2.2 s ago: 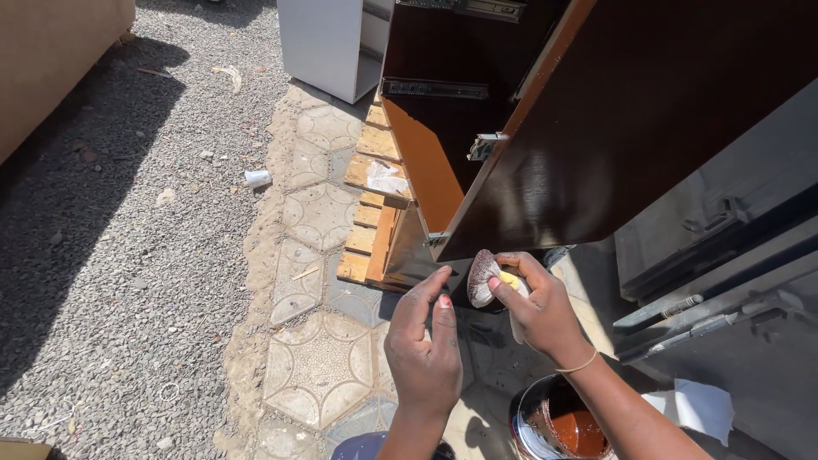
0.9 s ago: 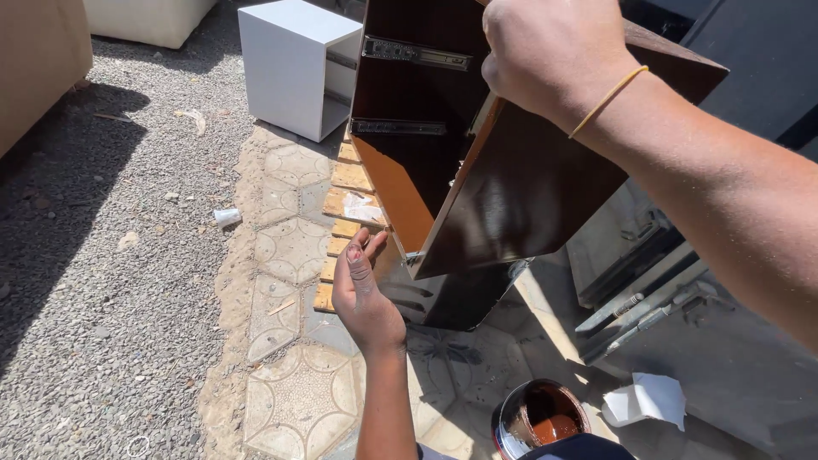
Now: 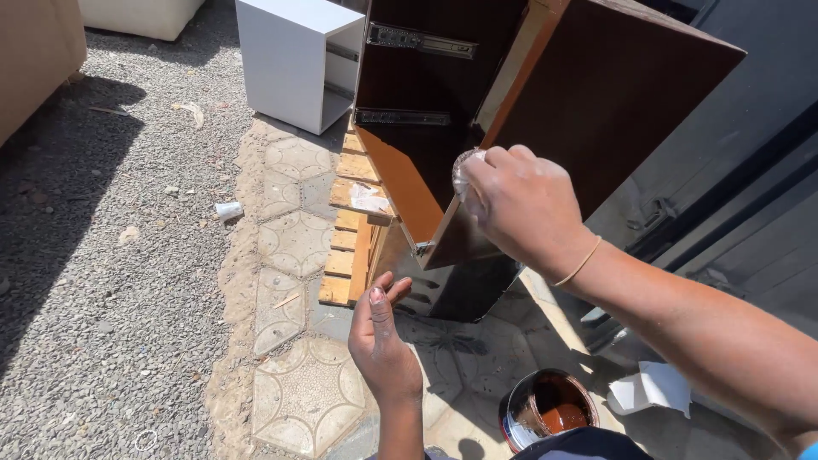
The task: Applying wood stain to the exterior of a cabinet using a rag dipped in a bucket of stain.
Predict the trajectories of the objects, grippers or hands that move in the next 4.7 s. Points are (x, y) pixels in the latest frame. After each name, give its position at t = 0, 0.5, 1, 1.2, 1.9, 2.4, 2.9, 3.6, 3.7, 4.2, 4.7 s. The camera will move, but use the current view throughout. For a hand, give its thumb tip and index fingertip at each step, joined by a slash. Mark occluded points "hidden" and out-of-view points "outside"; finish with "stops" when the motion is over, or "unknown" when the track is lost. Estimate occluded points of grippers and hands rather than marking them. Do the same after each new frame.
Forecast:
stained white rag wrapped around a yellow sponge: (468, 179) (446, 251) (431, 300) (426, 316) (541, 341) (569, 416) (536, 422) (555, 426) (555, 423) (557, 415) (548, 335)
left hand: (372, 293)/(394, 278) (358, 303)/(376, 288) (345, 306)/(356, 294) (387, 269)/(386, 259) (492, 290)/(477, 292) (557, 365)/(550, 363) (536, 370)/(520, 374) (534, 360)/(522, 360) (537, 359)/(524, 358) (532, 361)/(523, 356) (571, 253)/(569, 260)
right hand: (471, 177)/(476, 183) (462, 156)/(468, 170) (405, 305)/(408, 306) (431, 316)/(437, 313) (548, 335)/(545, 341) (572, 415)/(571, 408) (542, 418)/(546, 429) (557, 419)/(553, 417) (559, 419)/(554, 416) (556, 413)/(554, 411) (554, 328)/(540, 315)

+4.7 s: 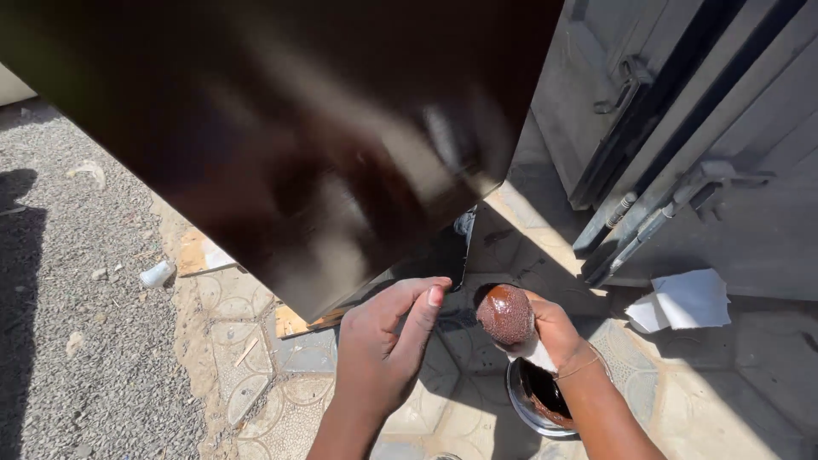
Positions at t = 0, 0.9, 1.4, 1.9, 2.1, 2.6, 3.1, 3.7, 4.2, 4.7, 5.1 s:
stained white rag wrapped around a yellow sponge: (510, 319) (462, 91) (581, 45) (192, 324) (358, 149) (479, 68) (344, 131) (404, 87) (378, 83) (506, 6) (119, 360)
left hand: (434, 294)/(447, 291) outside outside outside outside outside outside outside outside outside unknown
right hand: (514, 309)/(496, 295) (446, 87)/(451, 104) (589, 40)/(590, 30) (188, 297)/(188, 307) (366, 156)/(386, 180) (499, 75)/(492, 67) (361, 134)/(365, 136) (408, 68)/(422, 79) (394, 90)/(387, 67) outside (145, 363)/(138, 336)

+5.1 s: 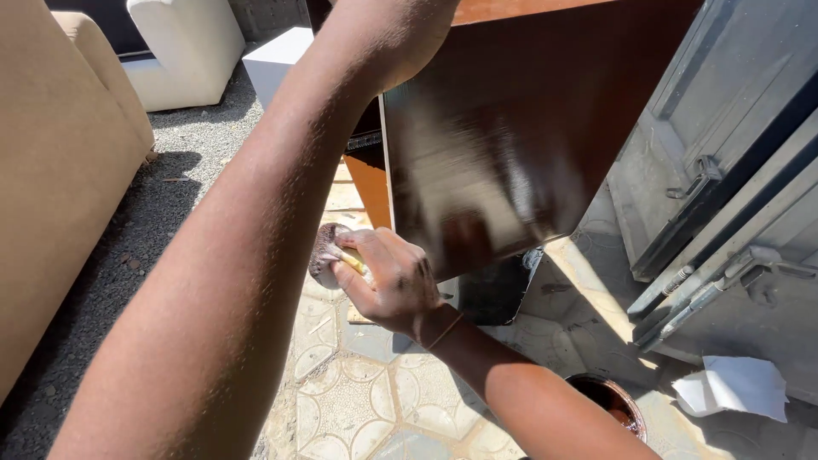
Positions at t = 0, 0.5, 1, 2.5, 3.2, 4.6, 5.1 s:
stained white rag wrapped around a yellow sponge: (335, 256) (601, 377) (586, 433) (595, 445) (618, 202) (669, 80) (480, 123)
right hand: (347, 261)/(346, 246) (599, 372)/(602, 364) (590, 426)/(592, 427) (598, 437)/(597, 435) (631, 202)/(614, 193) (677, 79)/(683, 73) (489, 123)/(491, 115)

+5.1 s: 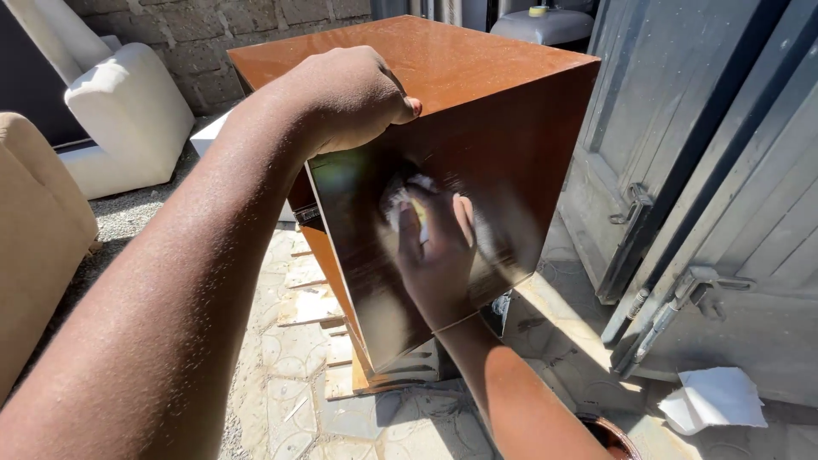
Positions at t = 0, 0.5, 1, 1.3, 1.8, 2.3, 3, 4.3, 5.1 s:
stained white rag wrapped around a yellow sponge: (408, 204) (529, 151) (477, 157) (598, 122) (396, 176) (541, 112) (612, 70) (593, 61) (342, 108)
left hand: (416, 112)/(378, 125) (426, 106)/(382, 126) (426, 93)/(383, 121) (426, 92)/(375, 138) (427, 47)/(403, 126) (426, 36)/(412, 118) (404, 25)/(405, 111) (300, 2)/(346, 76) (115, 343)/(210, 288)
right hand: (416, 204)/(417, 195) (534, 147)/(537, 142) (488, 163)/(484, 150) (600, 113)/(604, 110) (404, 175)/(401, 172) (544, 105)/(546, 103) (613, 62)/(613, 59) (594, 52)/(581, 53) (339, 102)/(342, 87)

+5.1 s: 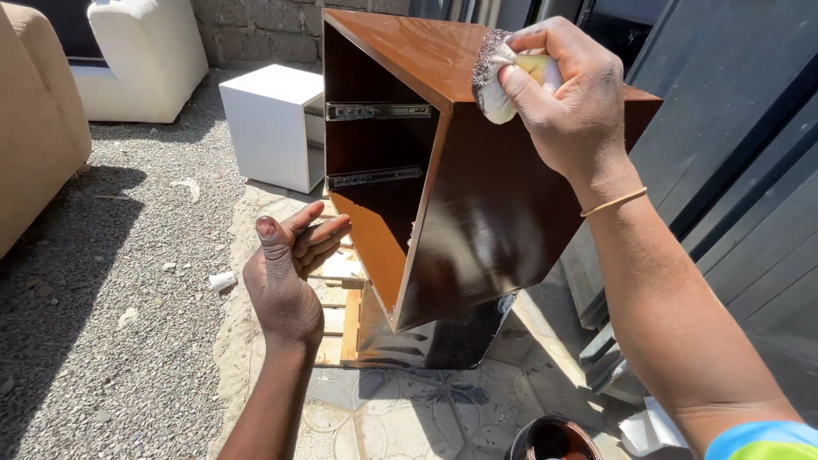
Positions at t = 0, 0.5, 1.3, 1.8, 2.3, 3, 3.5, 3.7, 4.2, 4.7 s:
stained white rag wrapped around a yellow sponge: (506, 77) (485, 111) (461, 408) outside outside outside outside outside outside outside
left hand: (264, 224)/(321, 206) (319, 272)/(361, 256) (411, 372)/(425, 367) (520, 452)/(512, 439) (498, 441)/(487, 436) (498, 439)/(490, 437) (494, 437)/(489, 433) (493, 435)/(489, 432) (524, 455)/(525, 448) (512, 445)/(514, 438)
right hand: (509, 70)/(512, 60) (478, 120)/(480, 102) (460, 407)/(478, 416) outside outside outside outside outside outside outside

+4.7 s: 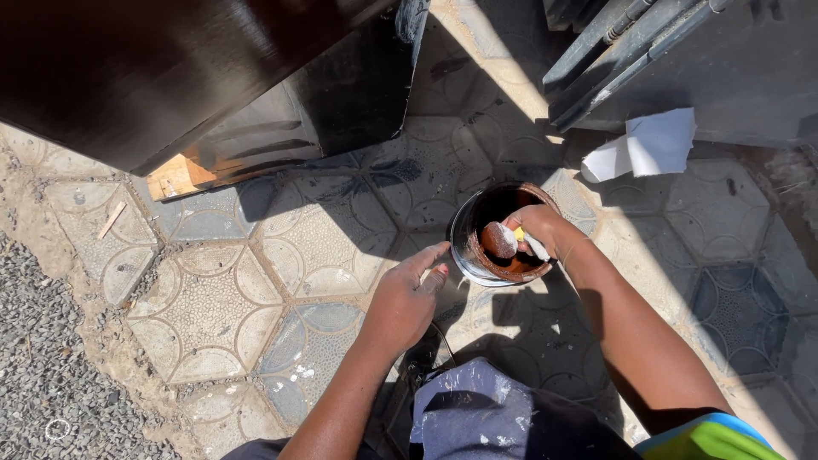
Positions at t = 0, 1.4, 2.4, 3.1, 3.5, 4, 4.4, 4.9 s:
stained white rag wrapped around a yellow sponge: (505, 239) (505, 239) (509, 235) (508, 240) (504, 235) (512, 233) (518, 258) (501, 251)
right hand: (508, 230)/(503, 231) (509, 233)/(508, 235) (512, 228)/(508, 228) (509, 229)/(511, 228) (511, 223)/(509, 227) (511, 231)/(508, 232) (525, 246)/(519, 253) (498, 241)/(499, 248)

